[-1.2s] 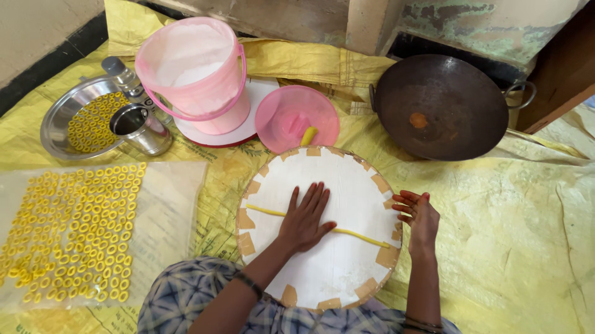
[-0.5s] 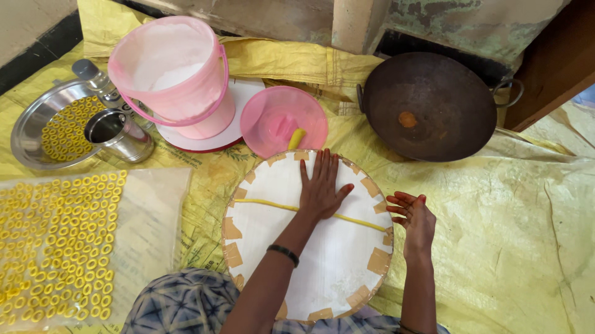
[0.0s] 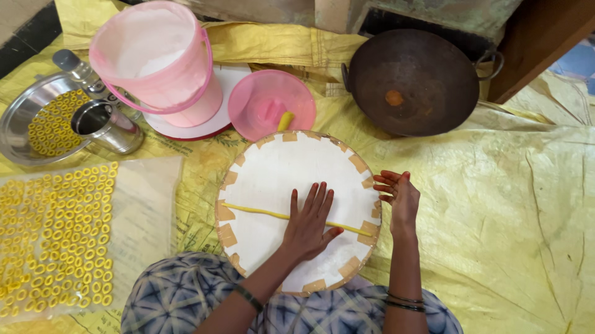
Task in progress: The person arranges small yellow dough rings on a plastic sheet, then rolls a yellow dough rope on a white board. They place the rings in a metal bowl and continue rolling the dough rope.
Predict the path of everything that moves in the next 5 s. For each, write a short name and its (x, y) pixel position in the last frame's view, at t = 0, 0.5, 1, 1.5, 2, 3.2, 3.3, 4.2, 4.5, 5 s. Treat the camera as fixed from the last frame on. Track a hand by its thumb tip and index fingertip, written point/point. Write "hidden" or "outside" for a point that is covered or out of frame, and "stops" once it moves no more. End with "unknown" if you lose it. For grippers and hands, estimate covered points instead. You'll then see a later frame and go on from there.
yellow dough rope: (297, 219) (301, 188) (298, 200) (300, 198) (300, 198) (284, 195) (279, 198) (264, 201) (270, 197) (263, 190)
left hand: (341, 230)/(328, 191) (356, 165)/(337, 136) (335, 207)/(317, 173) (286, 232)/(265, 202) (293, 240)/(272, 208) (227, 166)/(228, 156) (232, 166)/(238, 157) (213, 163)/(243, 152) stops
right hand: (408, 172)/(384, 175) (412, 164)/(387, 165) (405, 170)/(385, 169) (406, 202)/(412, 197) (410, 224)/(420, 222) (301, 193)/(320, 175) (294, 177)/(312, 157) (266, 189)/(276, 164) (271, 179)/(280, 155) (254, 176)/(264, 152)

